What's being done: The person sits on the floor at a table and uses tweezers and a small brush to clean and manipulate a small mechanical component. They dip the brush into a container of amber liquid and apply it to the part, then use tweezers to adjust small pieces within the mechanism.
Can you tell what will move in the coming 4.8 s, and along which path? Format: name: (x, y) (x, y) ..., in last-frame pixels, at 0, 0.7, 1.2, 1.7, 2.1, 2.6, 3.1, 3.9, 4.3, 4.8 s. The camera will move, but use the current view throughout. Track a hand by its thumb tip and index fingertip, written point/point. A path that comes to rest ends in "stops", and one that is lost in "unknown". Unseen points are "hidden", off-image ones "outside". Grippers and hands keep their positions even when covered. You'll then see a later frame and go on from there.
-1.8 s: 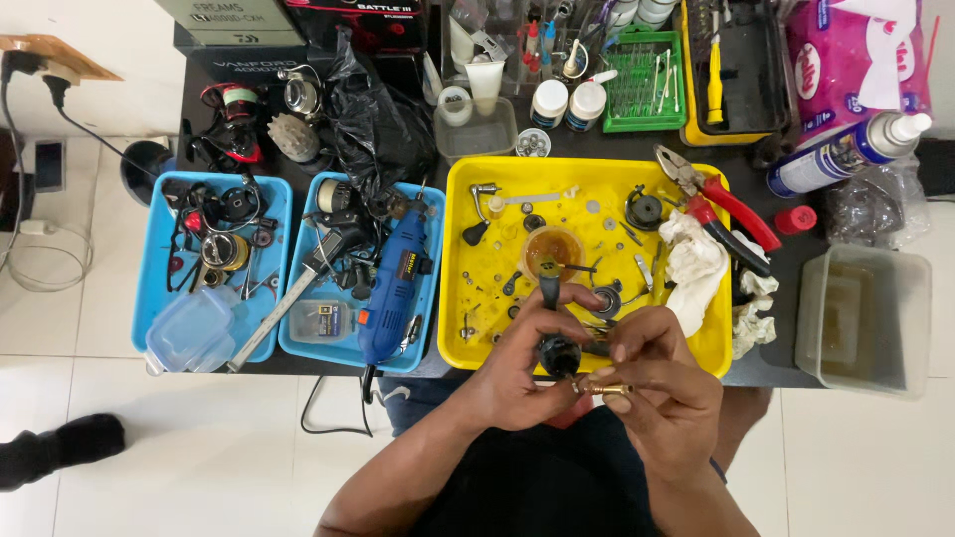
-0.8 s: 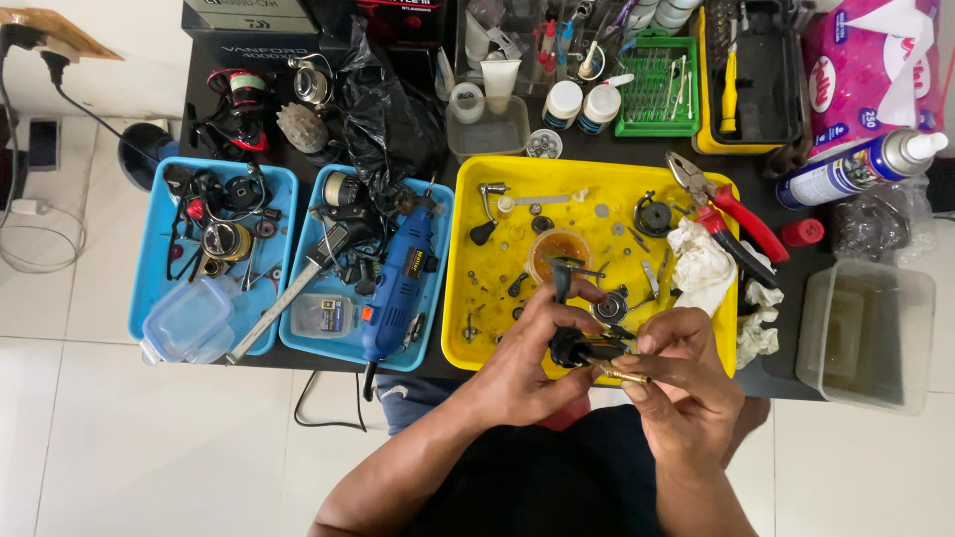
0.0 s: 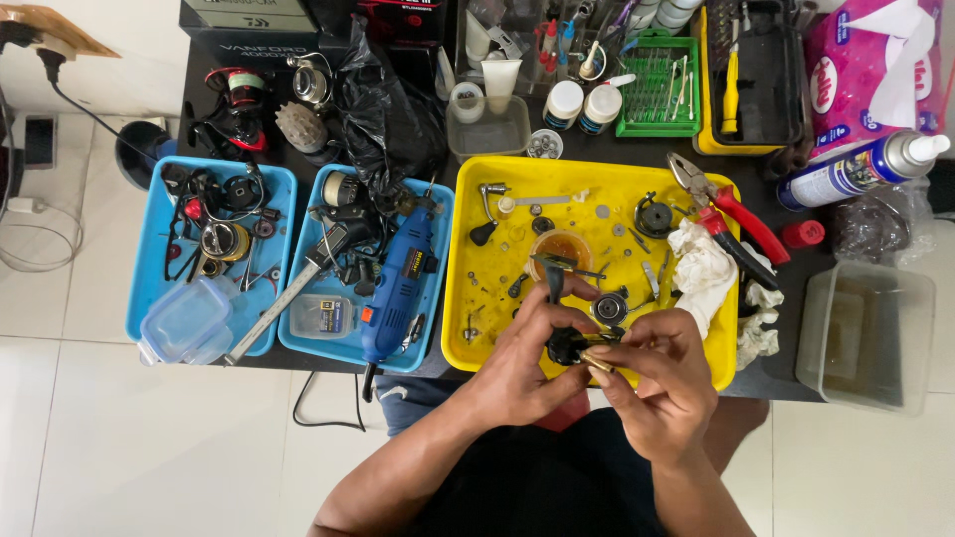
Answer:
black fishing reel body: (564, 342) (564, 343) (564, 342) (559, 340) (555, 346) (553, 349) (549, 350) (554, 356) (552, 356) (542, 351)
left hand: (593, 361)/(587, 329) (587, 361)/(587, 329) (590, 358)/(587, 323) (585, 356)/(583, 319) (591, 379)/(576, 326) (568, 368)/(577, 333) (575, 382)/(568, 345) (576, 394)/(576, 351) (573, 389)/(574, 351) (569, 381)/(558, 347)
right hand: (599, 367)/(600, 343) (589, 369)/(594, 354) (600, 360)/(597, 353) (588, 362)/(591, 354) (582, 359)/(603, 369) (580, 366)/(594, 377) (590, 382)/(571, 354) (580, 381)/(587, 375) (574, 385)/(585, 373) (617, 365)/(626, 331)

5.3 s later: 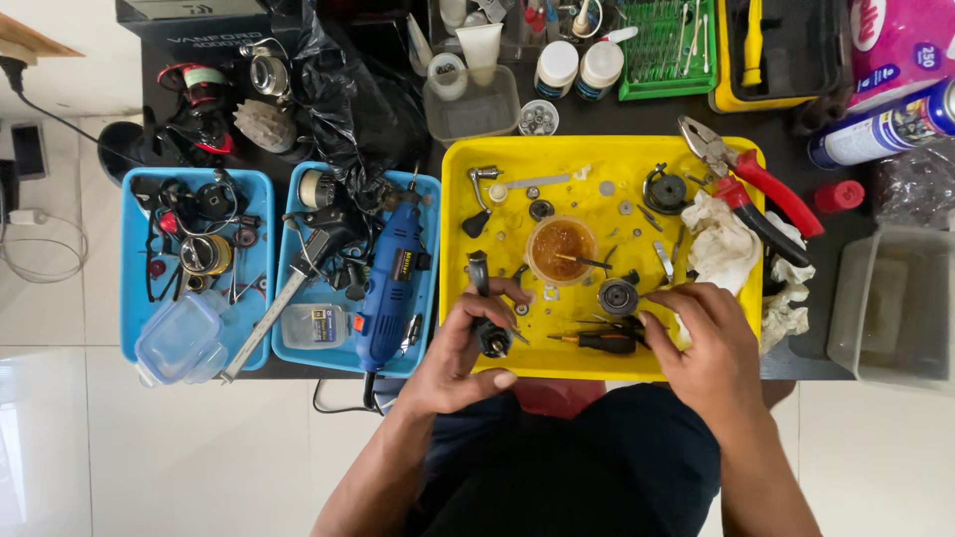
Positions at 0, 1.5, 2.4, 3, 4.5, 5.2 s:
black fishing reel body: (491, 334) (448, 307) (450, 315) (451, 323) stops
left hand: (516, 377)/(504, 326) (413, 337)/(465, 299) (416, 348)/(474, 308) (430, 351)/(478, 316) (442, 332)/(462, 321) (444, 333)/(461, 321)
right hand: (644, 311)/(653, 294) (576, 298)/(597, 290) (577, 316)/(593, 302) (489, 349)/(501, 334) (480, 367)/(474, 342) (483, 367)/(469, 342)

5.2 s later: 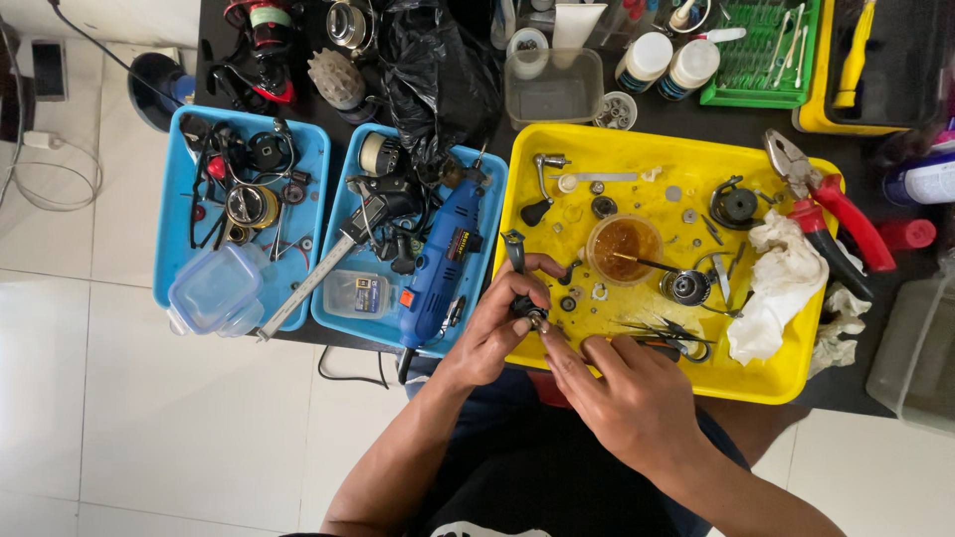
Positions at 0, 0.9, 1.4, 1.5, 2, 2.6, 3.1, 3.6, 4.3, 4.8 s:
black tweezers: (657, 330) (657, 330) (657, 330) (657, 330) (657, 330) (657, 330) (657, 330) (657, 330) (669, 351) (587, 364)
left hand: (528, 318)/(540, 308) (522, 311)/(544, 299) (513, 312)/(528, 295) (513, 311)/(527, 295) (515, 314)/(528, 302) (511, 311)/(526, 301) (511, 310)/(523, 299) (520, 333)/(517, 291) (534, 366)/(536, 308) (547, 364)/(532, 312)
right hand: (551, 356)/(542, 330) (538, 362)/(538, 323) (537, 366)/(529, 321) (538, 361)/(529, 321) (521, 369)/(530, 326) (513, 384)/(529, 321) (515, 375)/(526, 321) (676, 347)/(683, 324) (680, 362)/(683, 345) (573, 365)/(575, 350)

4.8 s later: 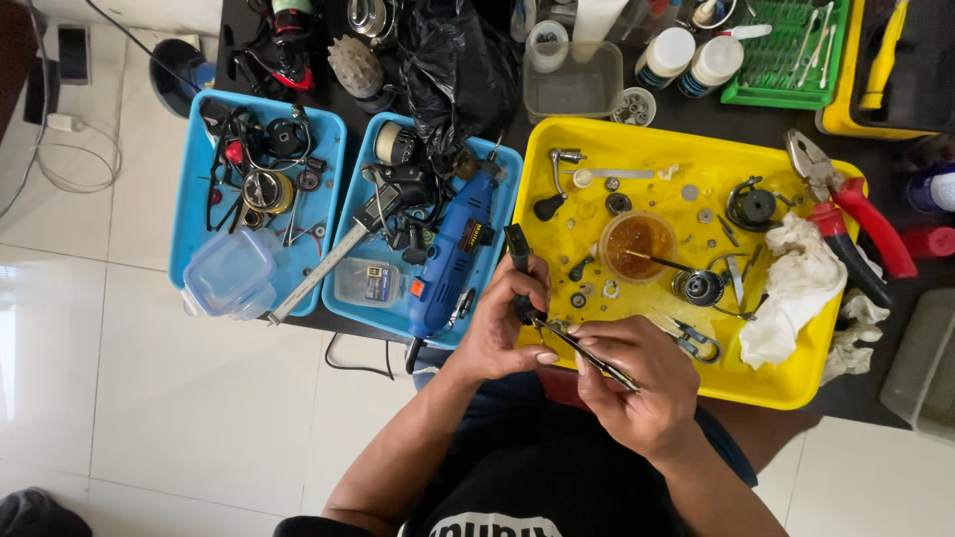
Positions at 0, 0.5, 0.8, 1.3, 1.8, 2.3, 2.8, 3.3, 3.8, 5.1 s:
black fishing reel body: (524, 307) (527, 308) (527, 305) (530, 297) (531, 297) (535, 293) (563, 296) (566, 295) (542, 291) (525, 298)
black tweezers: (594, 358) (583, 358) (573, 355) (576, 366) (563, 356) (656, 374) (746, 357) (744, 325) (693, 328) (691, 325)
small oil bottle with white nozzle: (582, 178) (582, 178) (582, 178) (582, 178) (582, 178) (582, 178) (582, 178) (582, 178) (582, 178) (614, 175)
left hand: (553, 357)/(539, 306) (555, 355)/(542, 307) (551, 347)/(543, 304) (534, 327)/(538, 289) (537, 326)/(543, 292) (547, 318)/(544, 286) (574, 323)/(573, 280) (576, 324)/(570, 281) (527, 273)/(543, 277) (510, 285)/(522, 284)
right hand: (579, 360)/(582, 344) (568, 361)/(573, 340) (564, 359)/(569, 344) (568, 381)/(575, 363) (555, 365)/(563, 351) (631, 371)/(641, 359) (740, 355)/(758, 369) (731, 341)/(739, 326) (703, 342)/(708, 325) (597, 200)/(616, 172)

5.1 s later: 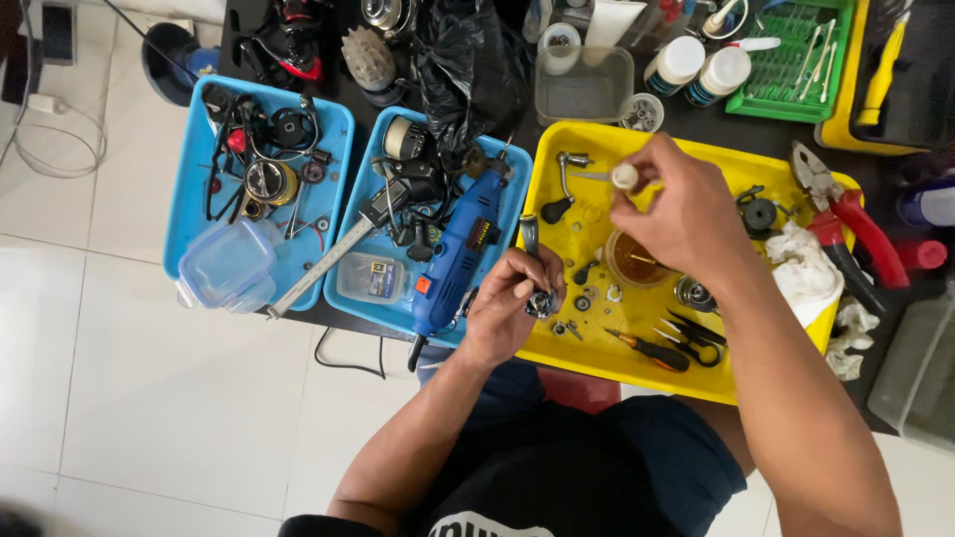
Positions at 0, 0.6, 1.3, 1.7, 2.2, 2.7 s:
small oil bottle with white nozzle: (628, 179) (610, 377) (578, 374) (580, 371) (611, 393) (569, 366)
left hand: (525, 284)/(536, 284) (525, 300)/(539, 288) (535, 324)/(543, 299) (530, 316)/(543, 285) (528, 305)/(542, 282) (543, 307)/(560, 279)
right hand: (610, 203)/(630, 176) (603, 390)/(615, 372) (567, 384)/(583, 367) (566, 382)/(579, 359) (582, 384)/(591, 373) (578, 361)/(570, 311)

